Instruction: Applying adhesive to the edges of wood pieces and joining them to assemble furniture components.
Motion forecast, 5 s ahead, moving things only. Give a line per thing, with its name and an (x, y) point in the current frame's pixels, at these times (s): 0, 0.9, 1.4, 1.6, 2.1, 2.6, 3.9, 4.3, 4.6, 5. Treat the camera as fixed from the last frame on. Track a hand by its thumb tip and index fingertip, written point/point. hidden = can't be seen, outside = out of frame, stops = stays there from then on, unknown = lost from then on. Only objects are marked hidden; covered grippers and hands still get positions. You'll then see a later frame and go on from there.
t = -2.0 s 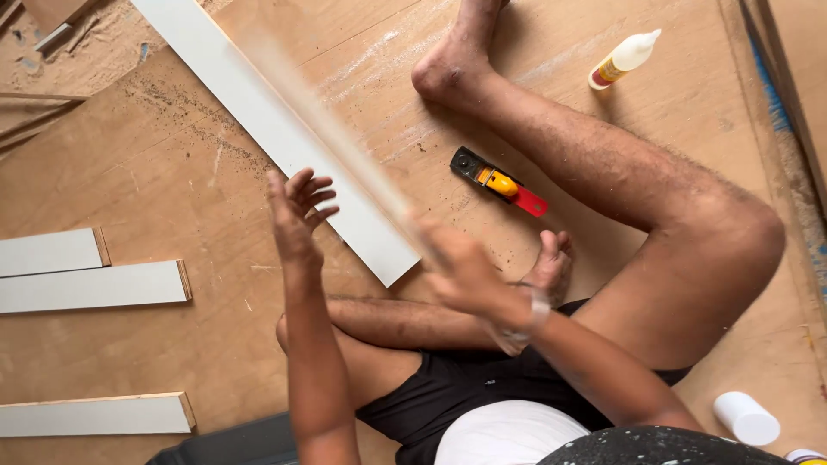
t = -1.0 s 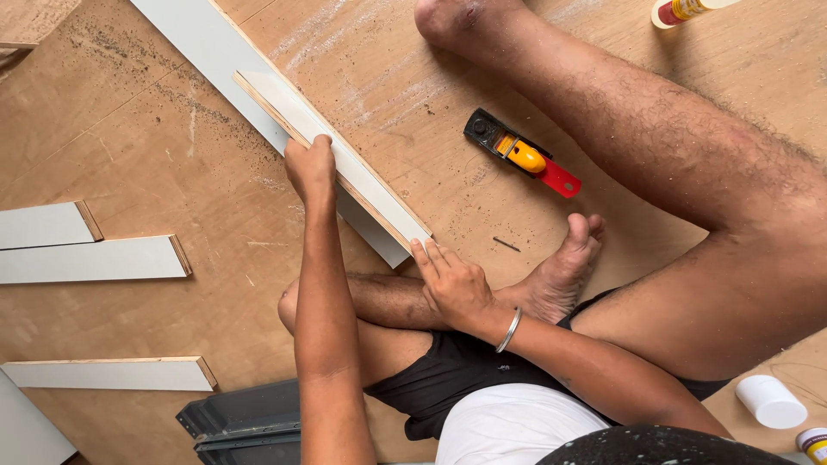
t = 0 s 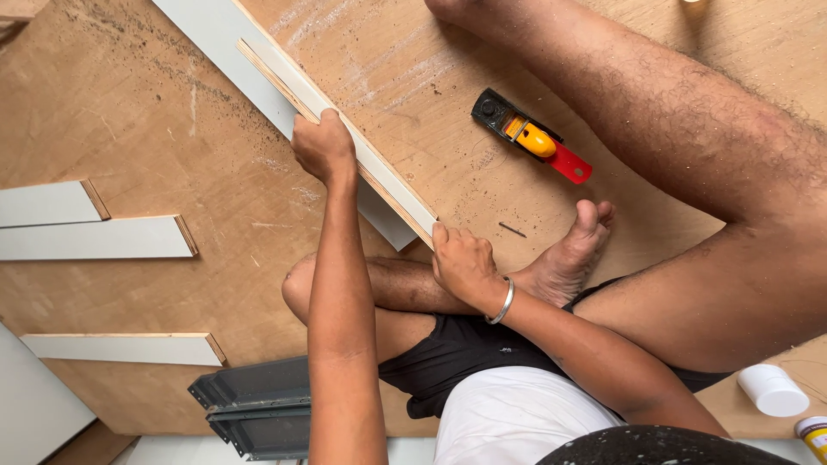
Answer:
narrow white laminated plywood strip: (341, 145) (343, 145) (341, 145) (338, 143) (336, 137) (341, 139) (362, 169) (355, 159) stops
left hand: (326, 119)/(328, 125) (342, 136)/(334, 140) (340, 131)/(324, 134) (339, 130)/(325, 134) (339, 135)/(316, 138) (347, 139)/(328, 144) (326, 137)/(343, 147) (322, 143)/(342, 143) stops
right hand: (440, 251)/(443, 234) (443, 251)/(442, 239) (441, 251)/(442, 237) (428, 257)/(439, 231) (442, 247)/(441, 240) (426, 258)/(437, 227) (435, 199)/(428, 187) (366, 150)/(367, 151) (369, 170)/(369, 170) (383, 178)/(383, 177)

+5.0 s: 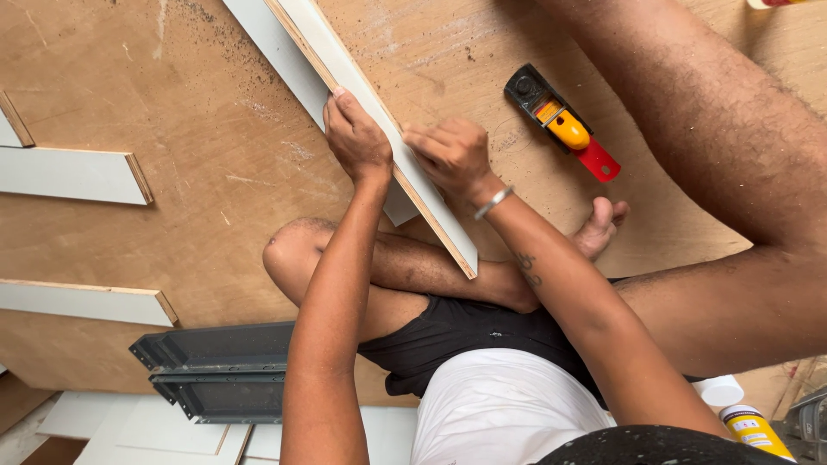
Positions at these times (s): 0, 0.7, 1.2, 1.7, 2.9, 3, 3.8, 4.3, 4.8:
right hand: (404, 144)/(404, 143) (422, 182)/(425, 183) (437, 203)/(447, 207) (447, 213)/(448, 212) (430, 196)/(426, 193) (432, 194)/(428, 191) (405, 157)/(400, 154) (385, 125)/(378, 122) (359, 93)/(355, 90)

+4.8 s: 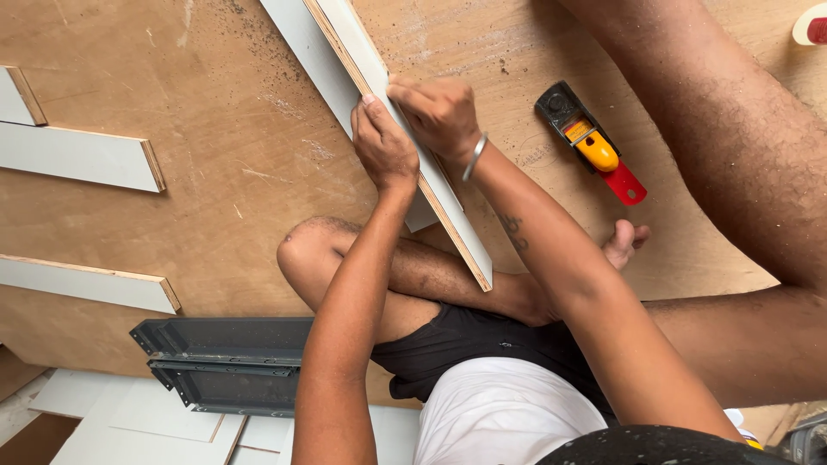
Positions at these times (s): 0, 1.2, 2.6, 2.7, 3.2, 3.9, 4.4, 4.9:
narrow white laminated plywood strip: (392, 127) (412, 127) (404, 118) (403, 119) (403, 117) (401, 124) (409, 134) (413, 146)
left hand: (368, 98)/(380, 93) (395, 93)/(393, 104) (391, 89)/(388, 100) (391, 89)/(389, 103) (389, 90)/(390, 106) (390, 90)/(388, 100) (394, 90)/(386, 102) (394, 95)/(385, 109)
right hand: (393, 98)/(389, 95) (518, 211)/(521, 214) (563, 257)/(562, 238) (560, 263)/(556, 238) (553, 267)/(546, 238) (558, 259)/(553, 236) (564, 263)/(557, 244) (564, 268)/(555, 253)

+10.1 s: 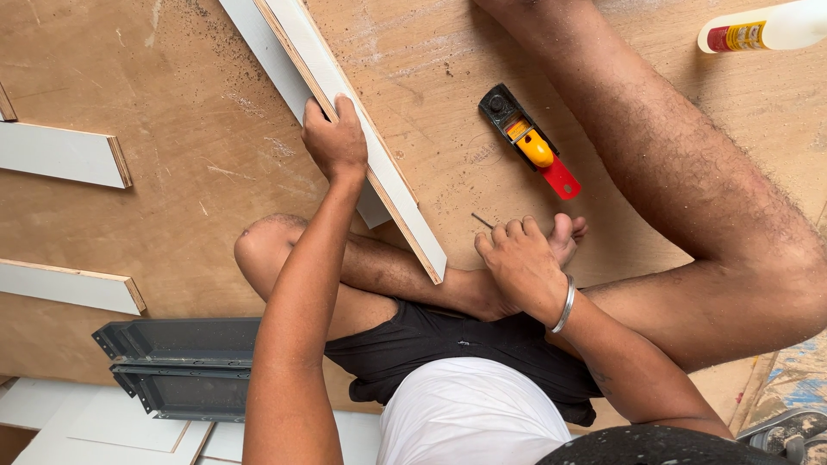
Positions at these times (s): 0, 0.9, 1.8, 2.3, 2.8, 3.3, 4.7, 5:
right hand: (498, 252)/(489, 238) (498, 253)/(490, 238) (502, 255)/(490, 241) (519, 247)/(508, 236) (500, 252)/(493, 240) stops

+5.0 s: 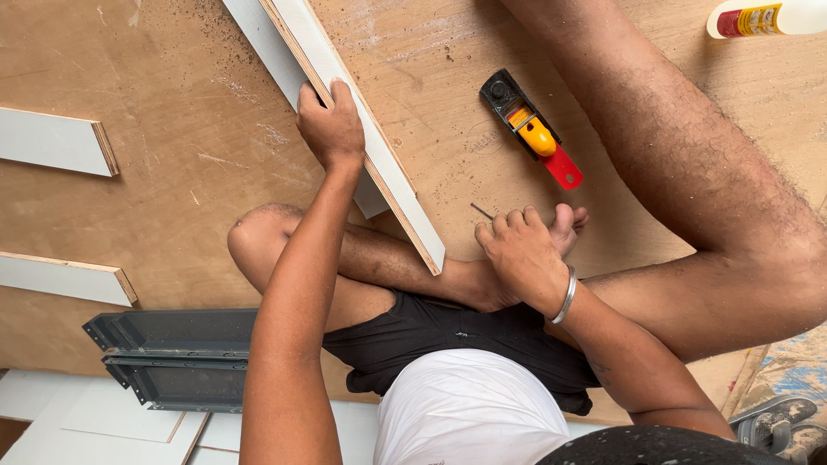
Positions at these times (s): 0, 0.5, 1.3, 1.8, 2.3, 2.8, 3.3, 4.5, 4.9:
right hand: (501, 244)/(491, 229) (505, 243)/(492, 231) (499, 244)/(491, 231) (500, 244)/(491, 228) (502, 243)/(492, 231) (500, 243)/(493, 230) (500, 244)/(493, 230) (512, 240)/(505, 231) (545, 233)/(553, 215)

